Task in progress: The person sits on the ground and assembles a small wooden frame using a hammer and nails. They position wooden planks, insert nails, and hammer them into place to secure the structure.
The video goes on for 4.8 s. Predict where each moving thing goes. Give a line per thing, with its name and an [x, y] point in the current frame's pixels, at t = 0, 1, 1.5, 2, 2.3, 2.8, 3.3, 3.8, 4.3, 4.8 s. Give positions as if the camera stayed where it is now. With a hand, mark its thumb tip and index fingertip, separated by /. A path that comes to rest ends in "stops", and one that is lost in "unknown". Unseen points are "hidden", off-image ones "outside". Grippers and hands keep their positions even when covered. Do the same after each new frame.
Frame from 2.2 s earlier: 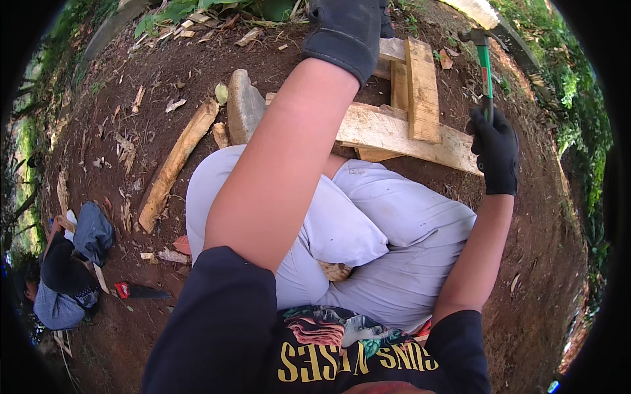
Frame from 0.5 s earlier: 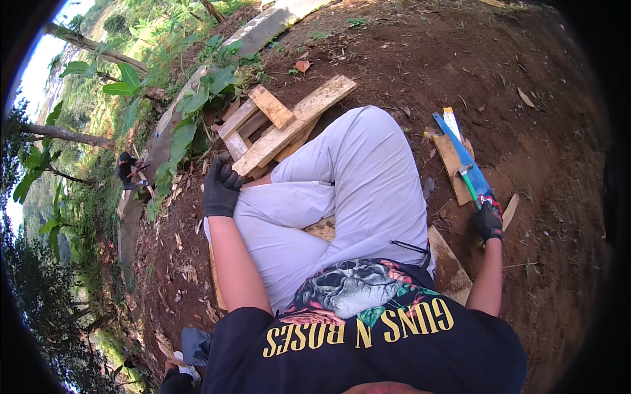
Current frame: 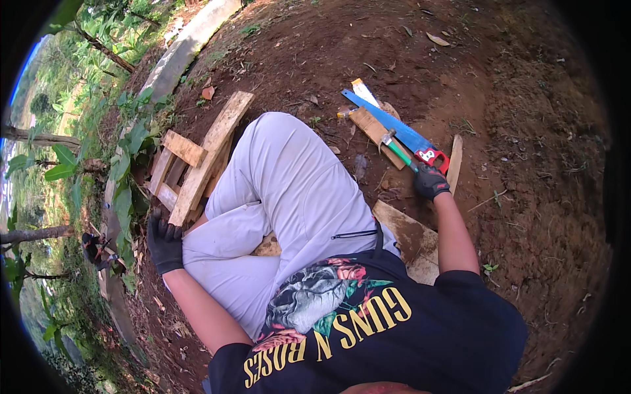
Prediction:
green-handled claw hammer: [401, 155] [397, 156] [399, 160] [387, 169] [387, 169] [387, 169] [387, 169] hidden hidden hidden
short wooden plank: [379, 137] [379, 137] [379, 137] [379, 137] [377, 130] [418, 82] [181, 159] [189, 168] [190, 170] [190, 176]
left hand: [151, 221]/[158, 209] [150, 220]/[158, 213] [152, 216]/[161, 210] [151, 217]/[159, 210] [150, 219]/[158, 214] [153, 217]/[165, 211] [147, 161]/[152, 161] [182, 165]/[183, 177] [182, 168]/[182, 180] [174, 157]/[178, 166]
right hand: [419, 174]/[420, 171] [402, 175]/[413, 174] [396, 165]/[397, 180] [398, 162]/[410, 153] [398, 155]/[412, 143] [456, 99]/[458, 75] [224, 133]/[212, 113] [197, 151]/[192, 142] [199, 152]/[193, 138] [178, 131]/[182, 138]

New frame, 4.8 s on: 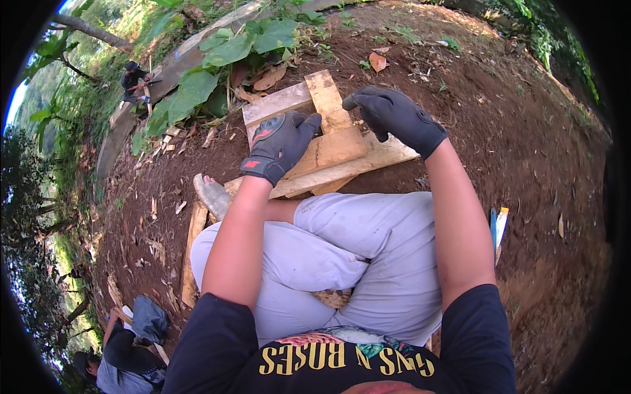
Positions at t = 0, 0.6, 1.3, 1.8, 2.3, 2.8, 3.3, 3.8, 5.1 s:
short wooden plank: [317, 156] [331, 160] stops
left hand: [321, 119]/[309, 124] [353, 122]/[354, 117] [351, 124]/[347, 125] [351, 129]/[344, 126] [354, 135]/[347, 130] [356, 140]/[354, 132] [354, 132]/[352, 124] [361, 133]/[350, 123] [349, 136]/[345, 127]
right hand: [360, 102]/[350, 107] [348, 87]/[334, 68] [341, 91]/[324, 70] [352, 109]/[351, 106] [358, 121]/[365, 117] [356, 127]/[365, 125] [363, 128]/[371, 122] [361, 134]/[374, 125] [359, 127]/[372, 122]

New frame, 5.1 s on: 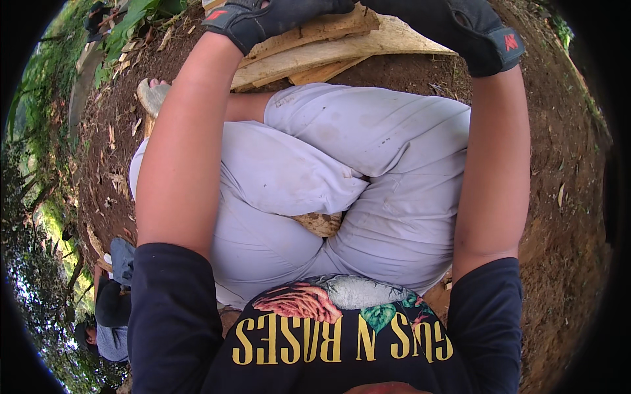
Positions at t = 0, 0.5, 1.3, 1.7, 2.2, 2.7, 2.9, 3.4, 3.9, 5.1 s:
green-handled claw hammer: hidden hidden hidden [465, 236] [463, 237] [565, 137] [416, 55] [465, 44] [421, 52] [436, 76]
short wooden plank: [314, 34] [314, 34] [314, 34] [231, 43] [236, 40] [237, 41] [240, 42] [243, 40] [245, 38] [230, 39]
left hand: [350, 4]/outside [352, 6]/outside [359, 17]/[348, 7] [364, 17]/[349, 9] [368, 18]/[354, 10] [369, 17]/[356, 12] [374, 20]/[360, 9] [377, 24]/[357, 10] [380, 20]/[362, 8] [361, 15]/[362, 8]
right hand: outside outside outside [497, 199]/[502, 195] [449, 242]/[453, 247] [511, 180]/[503, 145] [424, 126]/[426, 103] [442, 131]/[453, 98] [430, 122]/[435, 100] [433, 138]/[431, 121]

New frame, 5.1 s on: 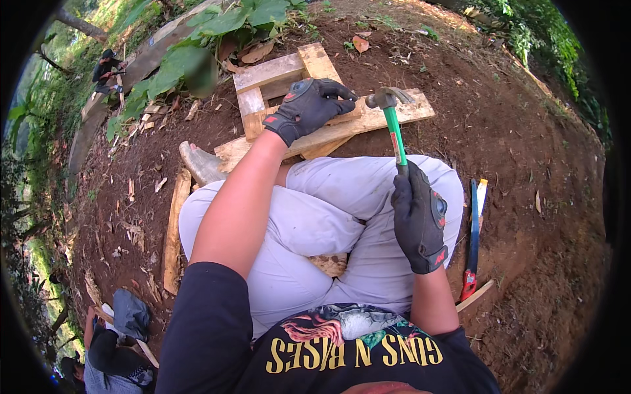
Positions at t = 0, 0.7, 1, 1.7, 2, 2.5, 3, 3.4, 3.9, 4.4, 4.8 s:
green-handled claw hammer: [396, 141] [384, 130] [380, 128] [379, 132] [383, 131] [434, 120] [381, 139] [383, 134] [383, 132] [391, 124] [395, 113]
short wooden plank: [262, 121] [274, 120] [274, 119] [275, 119] [273, 117] [272, 119] [326, 106] [330, 106] [314, 113] [328, 109] [328, 110]
left hand: [350, 106]/[350, 99] [360, 108]/[351, 100] [360, 108]/[350, 100] [362, 108]/[350, 100] [362, 108]/[352, 101] [360, 109]/[351, 102] [334, 127]/[310, 87] [336, 130]/[310, 97] [325, 139]/[302, 94] [322, 130]/[310, 106] [317, 128]/[309, 103]
right hand: [402, 180]/[401, 171] [400, 165]/[401, 153] [400, 161]/[402, 148] [393, 164]/[396, 152] [403, 162]/[403, 153] [425, 165]/[424, 158] [389, 172]/[392, 172] [392, 163]/[395, 165] [393, 162]/[394, 164] [402, 159]/[404, 152] [411, 154]/[410, 142]

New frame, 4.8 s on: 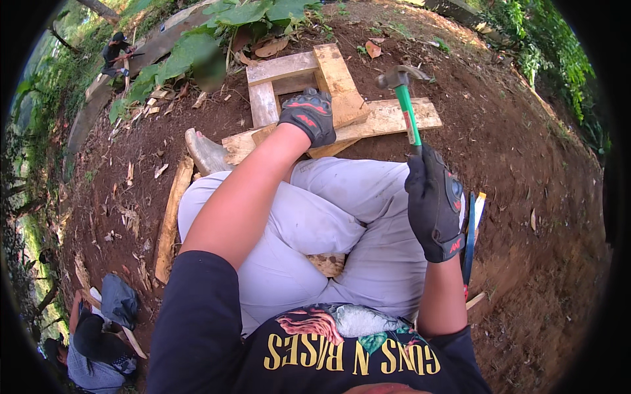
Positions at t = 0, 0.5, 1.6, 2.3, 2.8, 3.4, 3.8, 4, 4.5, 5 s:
green-handled claw hammer: [409, 119] [439, 116] [398, 132] [401, 129] [452, 118] [402, 108] [405, 101] [403, 101] [401, 102] [400, 105]
short wooden plank: [338, 111] [339, 112] [339, 114] [339, 112] [337, 111] [329, 109] stops
left hand: [326, 128]/[320, 102] [325, 129]/[319, 104] [322, 127]/[318, 105] [325, 123]/[321, 100] [324, 126]/[318, 103] [328, 130]/[315, 91] [338, 128]/[318, 102] [342, 129]/[323, 106] [337, 127]/[317, 106] [339, 134]/[311, 102]
right hand: [419, 160]/[419, 150] [422, 160]/[421, 148] [407, 168]/[409, 165] [408, 165]/[412, 163] [434, 153]/[431, 157] [406, 129]/[409, 139] [408, 127]/[408, 138] [409, 128]/[408, 139] stops

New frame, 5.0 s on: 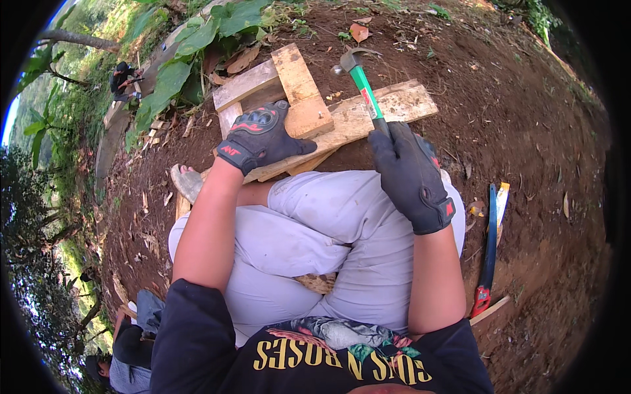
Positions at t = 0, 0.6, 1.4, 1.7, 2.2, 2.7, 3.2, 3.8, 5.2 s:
green-handled claw hammer: [370, 102] [389, 116] [489, 118] [433, 110] [503, 145] [367, 152] [359, 144] [425, 115] [359, 62]
short wooden plank: [298, 119] [304, 119] [308, 117] [308, 118] [310, 117] [312, 116] [310, 117] [308, 117] [274, 137]
left hand: [312, 146]/[282, 114] [317, 143]/[292, 114] [321, 141]/[296, 115] [321, 140]/[295, 114] [322, 141]/[297, 114] [324, 139]/[300, 113] [320, 135]/[296, 112] [319, 138]/[296, 114] [244, 81]/[248, 79]
right hand: [378, 134]/[385, 144] [384, 172]/[387, 158] [419, 192]/[417, 170] [410, 183]/[412, 167] [396, 182]/[408, 174] [367, 192]/[379, 190] [361, 187]/[376, 182] [395, 184]/[393, 190] [354, 63]/[351, 77]

